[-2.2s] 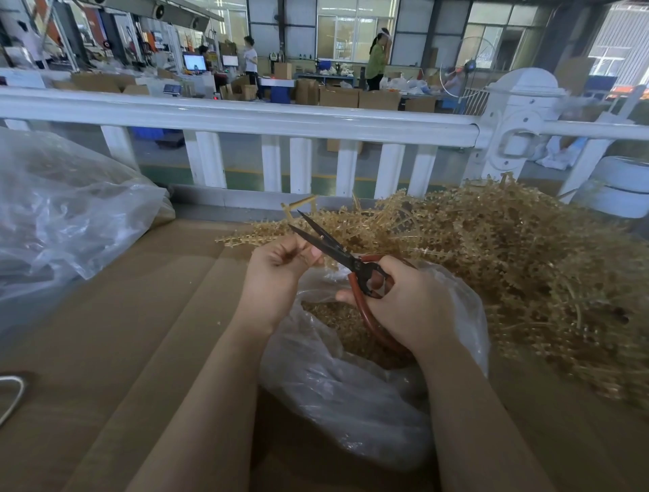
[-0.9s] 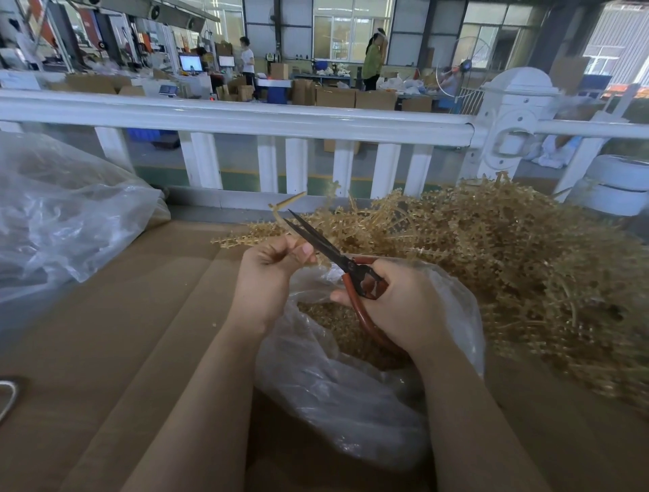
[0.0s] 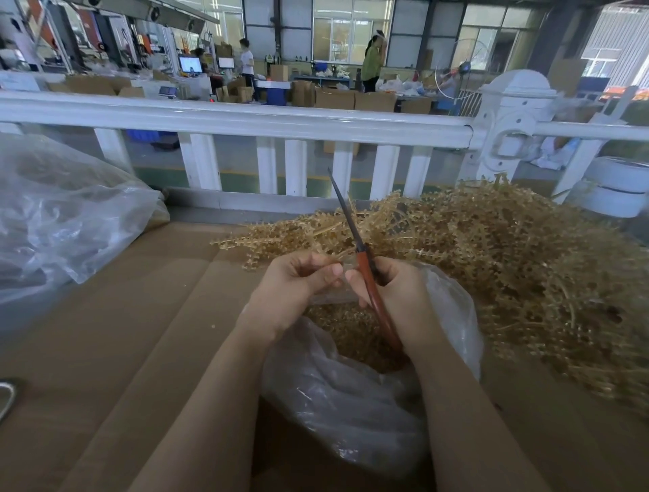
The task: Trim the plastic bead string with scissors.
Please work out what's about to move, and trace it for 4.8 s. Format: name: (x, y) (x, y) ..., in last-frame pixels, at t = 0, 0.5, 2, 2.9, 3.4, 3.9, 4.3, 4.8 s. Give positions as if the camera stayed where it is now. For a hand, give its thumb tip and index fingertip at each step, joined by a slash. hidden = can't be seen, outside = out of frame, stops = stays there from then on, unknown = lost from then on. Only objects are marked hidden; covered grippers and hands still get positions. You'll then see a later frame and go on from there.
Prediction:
red-handled scissors: (365, 261) (357, 263) (353, 270) stops
small golden plastic bead string: (335, 255) (300, 236) (306, 244) (311, 250) (316, 259) (313, 260) (312, 259) (309, 254)
left hand: (341, 267)/(344, 273) (303, 241)/(302, 245) (309, 242)/(311, 257) (314, 246)/(319, 257) (314, 257)/(321, 258) (310, 250)/(320, 254) (311, 252)/(322, 256) (299, 246)/(307, 254)
right hand: (343, 269)/(344, 276) (335, 282)/(347, 275) (326, 290)/(358, 286) (325, 291)/(344, 269) (324, 291)/(343, 267) (326, 293)/(343, 272) (324, 294)/(343, 278) (325, 295)/(342, 282)

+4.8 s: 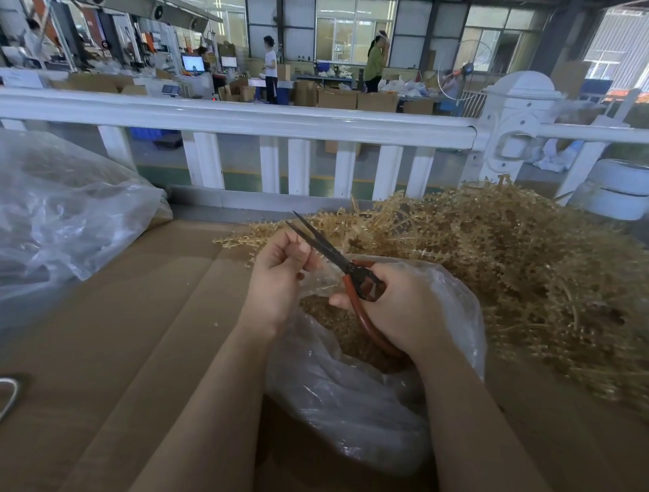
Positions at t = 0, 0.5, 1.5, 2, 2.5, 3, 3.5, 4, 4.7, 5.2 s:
red-handled scissors: (356, 274) (375, 253) (411, 238) (390, 242) (369, 257) (358, 272) (355, 274) (355, 272) stops
small golden plastic bead string: (312, 254) (332, 262) (371, 257) (349, 250) (309, 235) (301, 231) (298, 228) (300, 222) (306, 220) (311, 226)
left hand: (303, 245)/(311, 253) (317, 247)/(322, 249) (362, 272)/(354, 270) (348, 267)/(348, 267) (313, 244)/(315, 244) (309, 245)/(311, 244) (305, 247)/(308, 241) (312, 247)/(312, 241) (317, 245)/(317, 242) (312, 253)/(318, 256)
right hand: (329, 294)/(346, 282) (342, 271)/(353, 269) (371, 255)/(387, 254) (359, 260)/(372, 256) (338, 275)/(362, 269) (326, 294)/(358, 281) (325, 298)/(353, 278) (330, 295)/(353, 275) (330, 290)/(361, 283) (333, 290)/(363, 278)

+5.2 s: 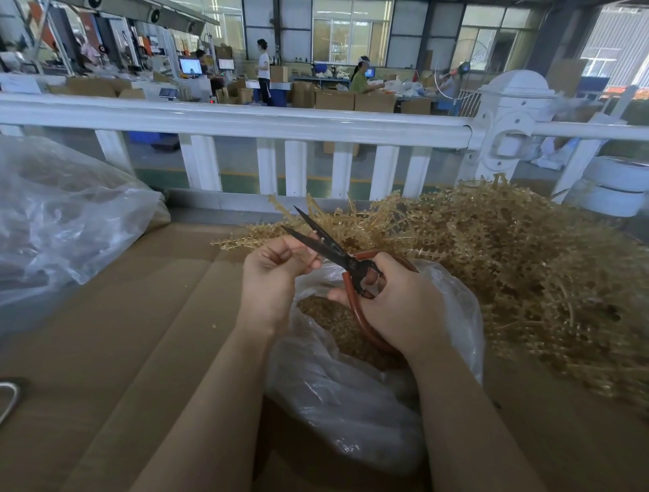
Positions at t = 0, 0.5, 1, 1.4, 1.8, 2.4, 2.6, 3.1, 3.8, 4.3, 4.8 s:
red-handled scissors: (355, 269) (355, 269) (356, 269) (358, 264) (366, 258) (357, 265) stops
small golden plastic bead string: (307, 227) (308, 229) (309, 231) (328, 246) (348, 262) (309, 243) (307, 241) (305, 239) (308, 236) (315, 237) (313, 239)
left hand: (309, 254)/(314, 257) (310, 250)/(315, 253) (313, 255)/(317, 257) (328, 256)/(329, 256) (345, 270)/(348, 265) (311, 245)/(315, 253) (308, 247)/(312, 255) (313, 249)/(314, 253) (313, 244)/(316, 245) stops
right hand: (329, 290)/(360, 278) (329, 290)/(359, 282) (331, 288)/(360, 279) (333, 282)/(356, 284) (344, 272)/(348, 272) (330, 285)/(357, 273) (328, 288)/(358, 276) (325, 288)/(357, 278) (327, 283)/(358, 280) stops

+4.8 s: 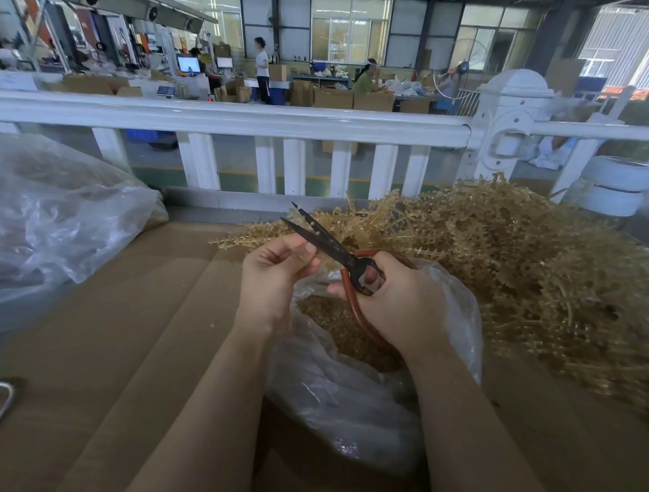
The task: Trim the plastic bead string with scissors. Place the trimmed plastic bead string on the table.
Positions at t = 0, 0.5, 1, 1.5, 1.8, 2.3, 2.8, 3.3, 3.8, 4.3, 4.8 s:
small golden plastic bead string: (311, 238) (314, 243) (315, 247) (318, 254) (318, 254) (317, 254) (314, 254) (312, 256) (312, 259) (312, 258) (283, 250)
left hand: (312, 248)/(314, 246) (315, 253)/(316, 250) (315, 258)/(316, 247) (315, 247)/(321, 250) (315, 246)/(322, 248) (317, 245)/(321, 247) (304, 238)/(310, 232) (301, 241)/(305, 240) (304, 248)/(310, 248) (305, 245)/(310, 243) (269, 232)/(273, 229)
right hand: (329, 280)/(362, 280) (328, 285)/(359, 281) (329, 287)/(355, 276) (327, 287)/(353, 275) (330, 285)/(358, 272) (330, 286)/(358, 275) (330, 287)/(356, 279) (326, 294)/(351, 277) (329, 293)/(349, 277) (329, 293)/(352, 278) (330, 286)/(356, 278)

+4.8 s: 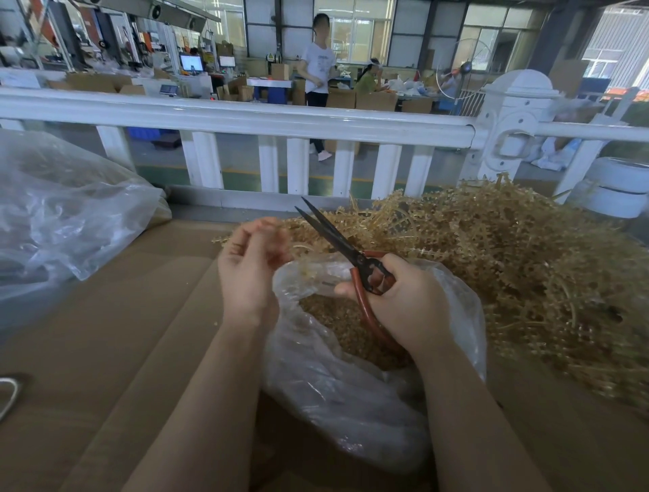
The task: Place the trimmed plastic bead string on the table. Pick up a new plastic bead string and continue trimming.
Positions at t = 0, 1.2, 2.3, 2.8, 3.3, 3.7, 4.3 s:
red-handled scissors: (361, 266) (356, 277) (362, 269) (369, 262) (371, 263) (369, 267) (393, 246)
small golden plastic bead string: (290, 249) (168, 307) stops
bushy golden plastic bead string: hidden hidden hidden hidden (297, 235) (293, 234) (332, 237)
left hand: (273, 231)/(278, 228) (278, 255)/(285, 235) (313, 263)/(309, 264) (277, 219)/(267, 224) (304, 242)/(280, 233) (294, 233)/(280, 240) (340, 241)/(340, 246)
right hand: (334, 285)/(360, 277) (334, 287)/(363, 293) (339, 281)/(367, 287) (348, 271)/(375, 289) (353, 268)/(378, 291) (358, 265)/(381, 280) (371, 243)/(369, 275)

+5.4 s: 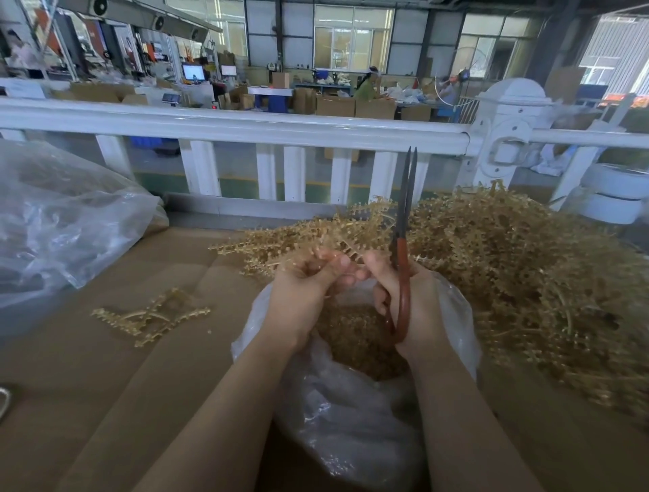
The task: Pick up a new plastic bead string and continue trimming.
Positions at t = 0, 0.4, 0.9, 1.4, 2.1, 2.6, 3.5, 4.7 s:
red-handled scissors: (401, 244) (392, 249) (384, 248) (380, 251) (355, 274) stops
bushy golden plastic bead string: (319, 251) (308, 254) (297, 257) (288, 255) (278, 252) (275, 253) stops
left hand: (344, 259)/(342, 262) (331, 257)/(334, 261) (344, 266)/(343, 268) (335, 266)/(329, 257) (322, 252)/(320, 252) (321, 252)/(314, 250) (312, 248)/(319, 254) (314, 256)/(319, 259)
right hand: (369, 254)/(362, 265) (358, 266)/(359, 265) (349, 273)/(354, 266) (349, 265)/(359, 266) (326, 296)/(354, 282) (328, 296)/(355, 288) (327, 298)/(351, 283) (327, 299)/(351, 289)

